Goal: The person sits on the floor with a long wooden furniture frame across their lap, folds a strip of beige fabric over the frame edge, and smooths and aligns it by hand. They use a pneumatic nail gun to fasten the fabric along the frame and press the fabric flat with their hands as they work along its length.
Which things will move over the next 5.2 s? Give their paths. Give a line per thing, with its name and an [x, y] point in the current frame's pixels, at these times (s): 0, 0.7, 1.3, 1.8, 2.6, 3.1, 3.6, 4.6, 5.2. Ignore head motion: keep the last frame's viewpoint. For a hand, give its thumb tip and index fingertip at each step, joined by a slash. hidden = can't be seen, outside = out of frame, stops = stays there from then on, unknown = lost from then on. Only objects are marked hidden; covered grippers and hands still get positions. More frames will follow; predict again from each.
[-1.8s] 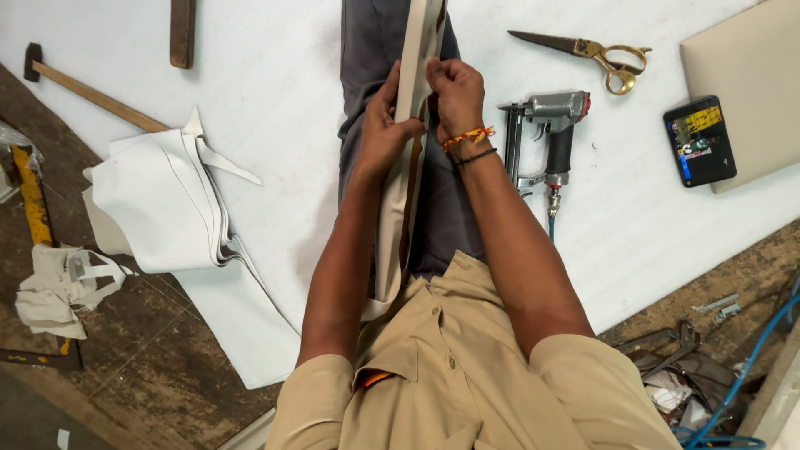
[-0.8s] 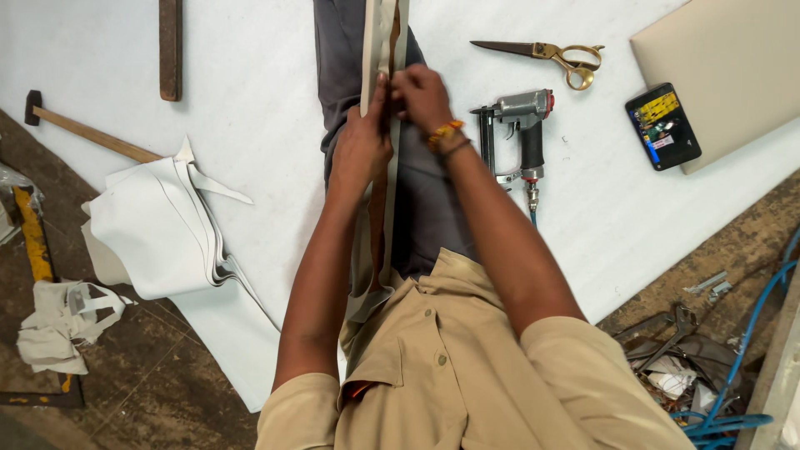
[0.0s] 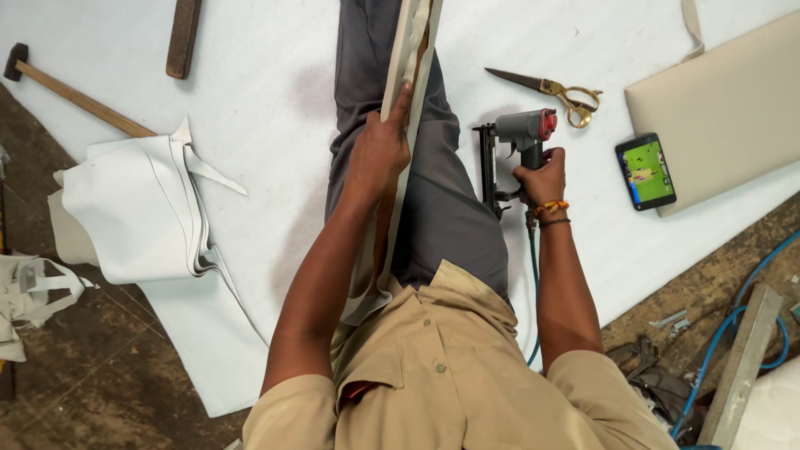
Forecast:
long wooden frame wrapped in beige fabric: [400, 110] [401, 105] [400, 99] [404, 104] [382, 147] [374, 143] [380, 135] [392, 126] [388, 130]
grey and red pneumatic nail gun: [518, 153] [456, 100] [455, 95] [512, 161] [516, 193] stops
left hand: [400, 125]/[408, 80] [403, 128]/[408, 89] [403, 124]/[408, 95] [413, 152]/[382, 100] [372, 237]/[361, 176] [382, 221]/[353, 165] [385, 169]/[367, 111] [404, 165]/[372, 101] [399, 162]/[344, 113]
right hand: [514, 166]/[540, 155] [469, 127]/[470, 101] [476, 122]/[471, 99] [512, 187]/[525, 165] [388, 172]/[407, 145] [362, 153]/[396, 115] [400, 114]/[411, 96] [394, 108]/[395, 94] [390, 113]/[389, 100]

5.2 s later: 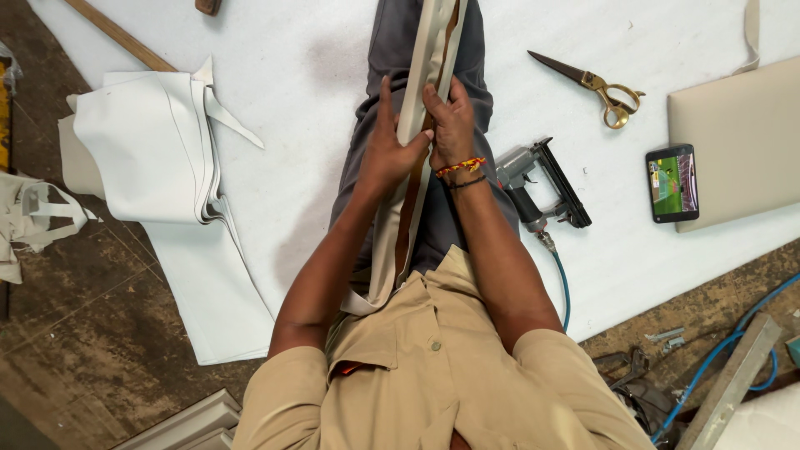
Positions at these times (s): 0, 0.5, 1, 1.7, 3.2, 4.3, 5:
long wooden frame wrapped in beige fabric: [422, 103] [430, 101] [437, 95] [429, 97] [427, 87] [410, 128] [409, 130]
grey and red pneumatic nail gun: [540, 185] [540, 185] [540, 185] [539, 182] [523, 98] [545, 202] [553, 214]
left hand: [429, 137]/[381, 77] [437, 143]/[413, 73] [437, 131]/[428, 75] [429, 131]/[435, 88] [425, 133]/[432, 92] [396, 130]/[390, 102] [401, 181]/[384, 121]
right hand: [429, 85]/[429, 71] [440, 87]/[438, 71] [443, 89]/[441, 73] [527, 183]/[543, 177] [534, 137]/[535, 86] [513, 208]/[529, 196] [468, 174]/[479, 148]

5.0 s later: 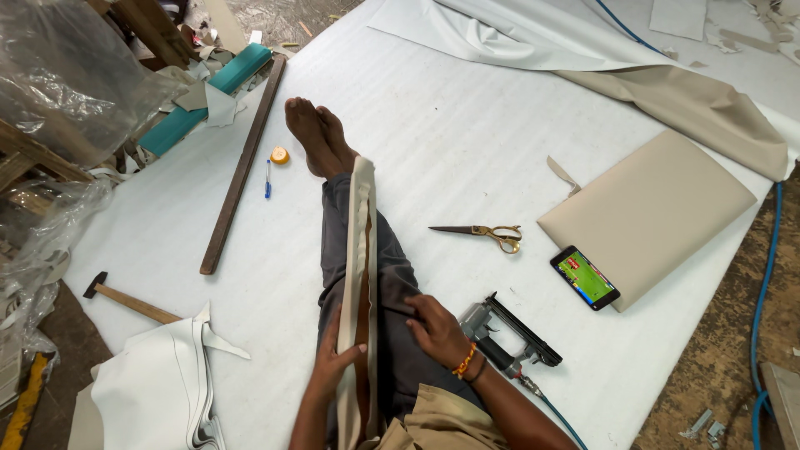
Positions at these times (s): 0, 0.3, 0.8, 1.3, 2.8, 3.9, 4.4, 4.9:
long wooden frame wrapped in beige fabric: [359, 306] [360, 299] [297, 340] [333, 228] [341, 231] [359, 238] [355, 232] [358, 230]
left hand: [362, 349]/[339, 306] [365, 337]/[342, 287] [174, 326]/[256, 276] [312, 230]/[325, 212] [301, 181]/[322, 202] [329, 186]/[355, 190] [327, 188]/[349, 187] [328, 179]/[346, 200]
right hand: [409, 322]/[408, 300] [388, 290]/[408, 244] [378, 280]/[381, 248] [343, 310]/[361, 242] [348, 295]/[363, 258] [320, 198]/[347, 151] [325, 189]/[347, 153] [362, 182]/[346, 197]

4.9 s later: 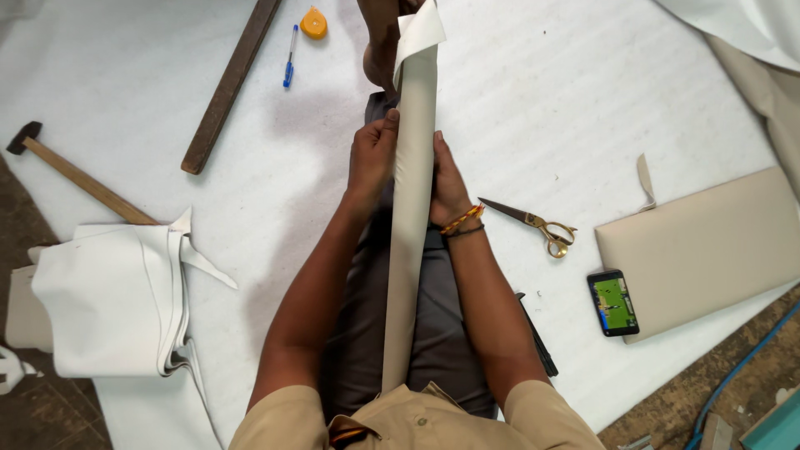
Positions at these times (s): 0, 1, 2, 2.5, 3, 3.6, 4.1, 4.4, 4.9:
long wooden frame wrapped in beige fabric: [411, 194] [395, 193] [421, 195] [425, 200] [432, 204] [436, 206] [436, 208] [435, 205] [442, 217]
left hand: [394, 112]/[406, 145] [360, 102]/[357, 151] [415, 109]/[420, 145] [415, 110]/[416, 151] [430, 109]/[431, 149] [445, 111]/[440, 153] [444, 110]/[438, 149] [444, 107]/[436, 148] [466, 118]/[453, 145]
right hand: [438, 132]/[408, 142] [425, 137]/[393, 150] [454, 135]/[445, 118] [417, 136]/[449, 86] [472, 126]/[457, 98] [466, 152]/[432, 152] [466, 149]/[454, 129] [500, 219]/[491, 201] [500, 386]/[519, 382]

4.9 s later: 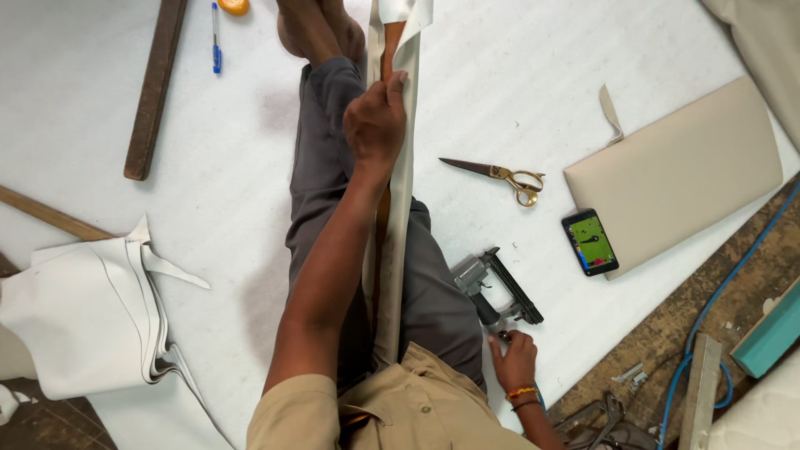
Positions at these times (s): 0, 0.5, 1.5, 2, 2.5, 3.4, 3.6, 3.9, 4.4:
long wooden frame wrapped in beige fabric: [394, 181] [390, 182] [391, 185] [394, 184] [390, 178] [371, 190] [365, 191] [357, 192] [352, 185]
grey and red pneumatic nail gun: [494, 290] [486, 290] [462, 171] [366, 104] [434, 110] [509, 298] stops
left hand: [397, 74]/[393, 105] [388, 79]/[386, 97] [388, 77]/[384, 96] [391, 76]/[388, 94] [381, 75]/[381, 91] [361, 137]/[359, 169] [349, 139]/[349, 172] [335, 139]/[348, 165] [331, 133]/[338, 156]
right hand: [490, 339]/[508, 332] [483, 329]/[504, 316] [523, 204]/[520, 155] [444, 132]/[434, 101] [484, 144]/[490, 89] [480, 283]/[487, 282] [414, 231]/[429, 201] [343, 216]/[379, 156] [342, 208]/[373, 151]

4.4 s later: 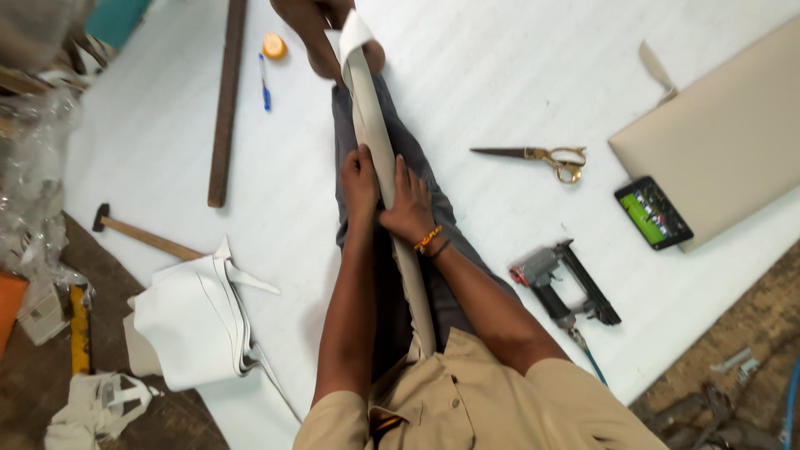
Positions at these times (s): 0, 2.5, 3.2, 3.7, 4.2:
long wooden frame wrapped in beige fabric: [388, 188] [404, 208] [407, 211] [419, 201] [433, 200]
right hand: [382, 210]/[403, 154] [414, 188]/[410, 150] [413, 206]/[418, 163] [538, 237]/[539, 218] [542, 308]/[559, 290]

